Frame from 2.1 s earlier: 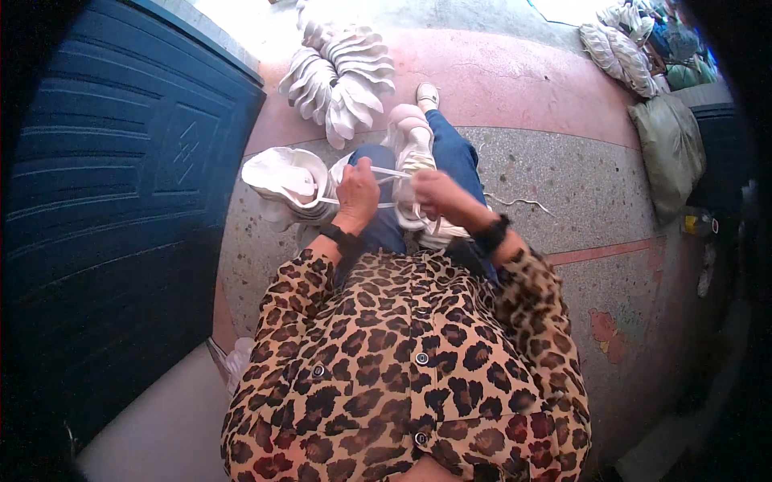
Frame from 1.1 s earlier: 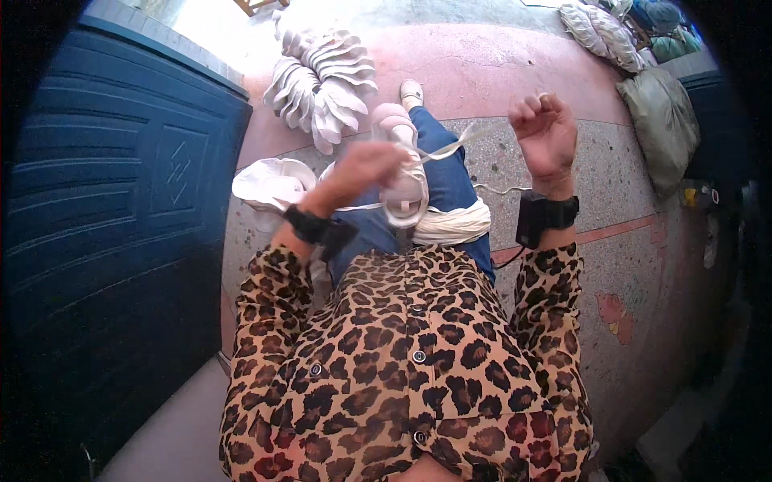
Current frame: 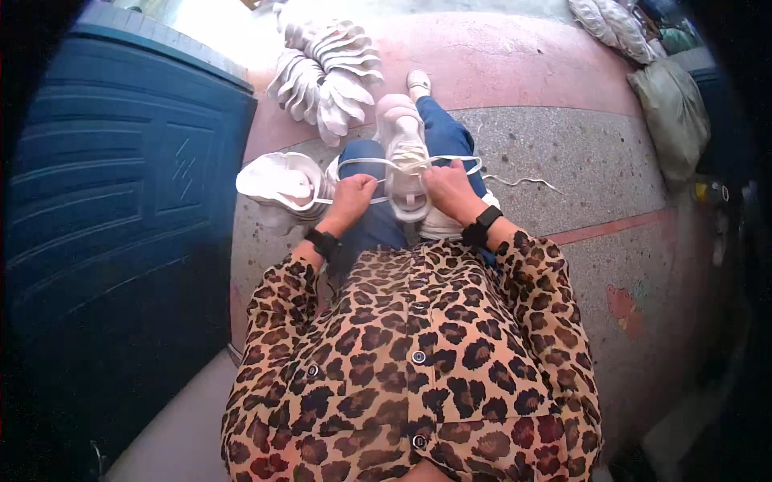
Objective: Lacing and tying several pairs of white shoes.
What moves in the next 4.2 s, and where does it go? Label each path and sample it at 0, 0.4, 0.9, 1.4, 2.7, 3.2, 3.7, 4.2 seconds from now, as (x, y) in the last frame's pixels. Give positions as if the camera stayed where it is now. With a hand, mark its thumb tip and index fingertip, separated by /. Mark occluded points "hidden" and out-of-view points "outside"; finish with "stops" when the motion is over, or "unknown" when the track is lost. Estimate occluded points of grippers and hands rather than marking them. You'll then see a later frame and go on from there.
white and pink shoe upper: (405, 157) (401, 158) (399, 154) (397, 149) (390, 159) stops
white and pink shoe upper: (280, 180) (280, 180) (280, 180) (280, 180) (278, 174) (332, 157) (368, 151) (407, 138)
left hand: (373, 181)/(373, 182) (380, 180)/(379, 179) (390, 187)/(384, 182) (396, 184)/(394, 182) (242, 173)/(235, 164) (336, 142)/(330, 95) (325, 182)/(322, 175) (344, 189)/(344, 172)
right hand: (433, 184)/(434, 185) (431, 180)/(439, 179) (423, 188)/(430, 181) (422, 183)/(427, 184) (447, 191)/(455, 194) (388, 208)/(383, 183) (367, 190)/(367, 187) (447, 138)/(433, 148)

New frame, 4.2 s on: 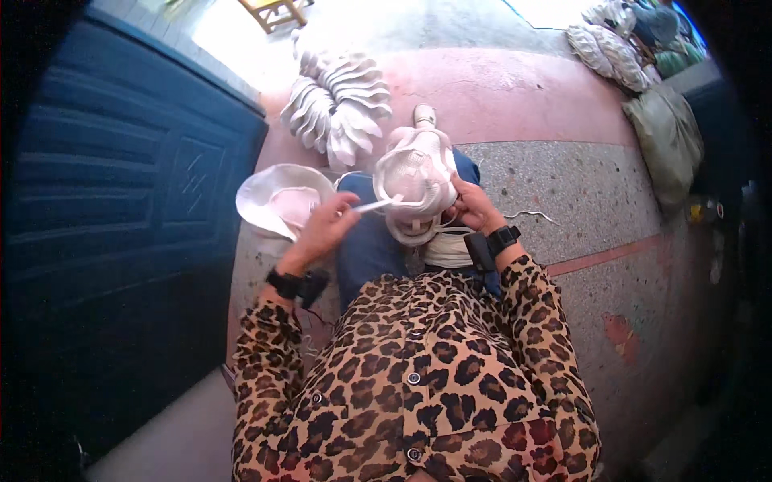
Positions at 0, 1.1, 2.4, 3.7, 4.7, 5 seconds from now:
white and pink shoe upper: (285, 201) (285, 201) (309, 220) (316, 183) stops
white shoelace: hidden (515, 221) (468, 192) (462, 175) (440, 201) (435, 193)
left hand: (356, 220)/(357, 205) (420, 250)/(422, 243) (283, 222)/(280, 223) (425, 223)/(428, 215) (433, 204)/(435, 207) (437, 188)/(441, 192)
right hand: (451, 177)/(438, 186) (521, 193)/(519, 187) (417, 200)/(419, 194) (473, 171)/(470, 172) (447, 177)/(433, 179) (454, 177)/(441, 177)

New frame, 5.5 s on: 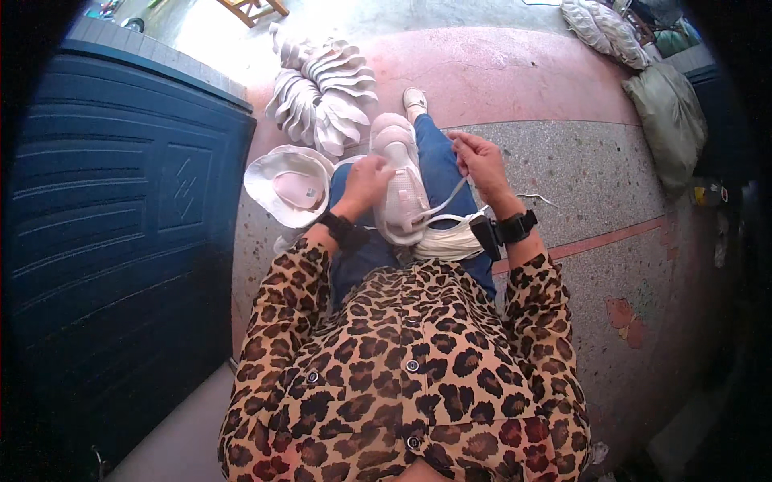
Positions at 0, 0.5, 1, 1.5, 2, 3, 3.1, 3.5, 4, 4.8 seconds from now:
white shoelace: (449, 199) (405, 171) (406, 169) (405, 168) (403, 169) (397, 170) (396, 170) (396, 169) (413, 166) (413, 165)
left hand: (393, 174)/(387, 166) (402, 175)/(390, 173) (402, 172)/(391, 173) (402, 171)/(390, 172) (399, 174)/(388, 165) (162, 211)/(163, 215) (119, 251)/(124, 253) (171, 217)/(175, 218) (396, 182)/(398, 184) (398, 165)/(401, 161)
right hand: (452, 145)/(446, 142) (414, 170)/(418, 173) (413, 168)/(418, 172) (414, 170)/(415, 172) (410, 170)/(408, 167) (537, 175)/(528, 166) (594, 173)/(588, 159) (672, 143)/(666, 125) (418, 178)/(421, 180) (417, 168)/(423, 168)

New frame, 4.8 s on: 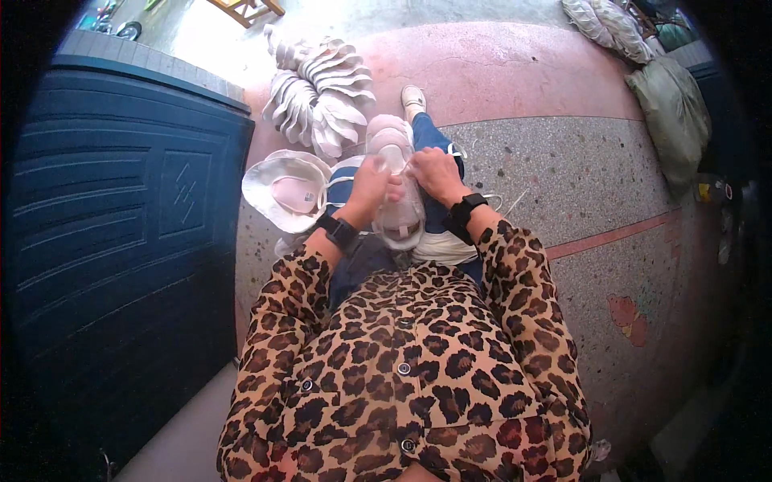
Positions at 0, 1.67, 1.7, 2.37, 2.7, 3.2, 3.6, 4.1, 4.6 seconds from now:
white shoelace: (407, 170) (404, 172) (404, 171) (408, 171) (410, 170) (410, 169) (463, 189) (412, 184) (414, 185)
left hand: (391, 170)/(395, 166) (399, 183)/(398, 183) (399, 183)/(398, 182) (409, 187)/(401, 186) (410, 188)/(401, 185) (398, 154)/(400, 158) (402, 150)/(402, 129) (395, 155)/(399, 146) (373, 171)/(378, 177)
right hand: (411, 172)/(417, 172) (411, 170)/(417, 172) (410, 170)/(416, 171) (414, 185)/(413, 177) (415, 187)/(411, 176) (431, 209)/(428, 197) (676, 244)/(665, 255) (410, 193)/(420, 200) (463, 185)/(461, 186)

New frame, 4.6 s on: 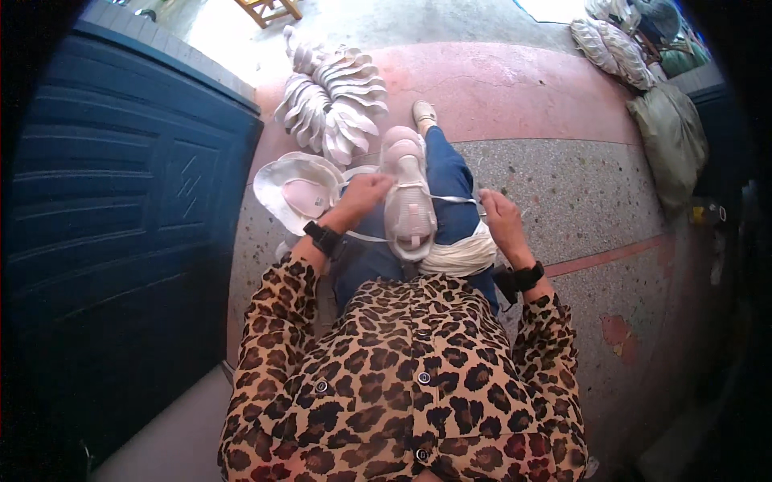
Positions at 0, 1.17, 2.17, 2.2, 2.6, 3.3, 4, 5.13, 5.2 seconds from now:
white shoelace: (432, 196) (412, 181) (431, 208) (432, 207) (410, 207) (412, 202) (392, 192) (402, 192) (403, 192)
left hand: (393, 179)/(396, 187) (399, 193)/(397, 192) (406, 198)/(401, 191) (406, 200)/(400, 193) (396, 198)/(383, 192) (393, 200)/(389, 197) (388, 198)/(390, 193) (394, 199)/(398, 197) (398, 202)/(400, 197)
right hand: (480, 200)/(476, 201) (414, 181)/(421, 184) (418, 216)/(404, 218) (417, 216)/(403, 217) (403, 226)/(396, 231) (405, 214)/(406, 218) (396, 206)/(398, 204) (409, 189)/(400, 188) (409, 189)/(401, 188)

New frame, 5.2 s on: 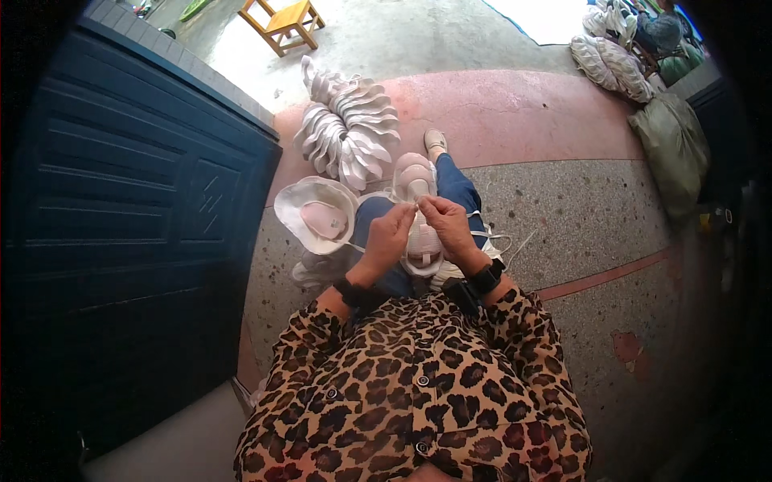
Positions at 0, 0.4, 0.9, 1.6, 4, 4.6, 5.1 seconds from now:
white shoelace: (416, 205) (416, 210) (444, 212) (469, 211) (465, 204) (421, 206) (418, 213)
left hand: (412, 213)/(413, 210) (420, 220)/(420, 219) (411, 208)/(407, 202) (417, 202)/(421, 197) (434, 196)/(438, 186) (219, 179)/(216, 190) (357, 211)/(359, 217)
right hand: (422, 202)/(414, 202) (422, 210)/(415, 209) (523, 197)/(507, 194) (735, 215)/(729, 211) unknown

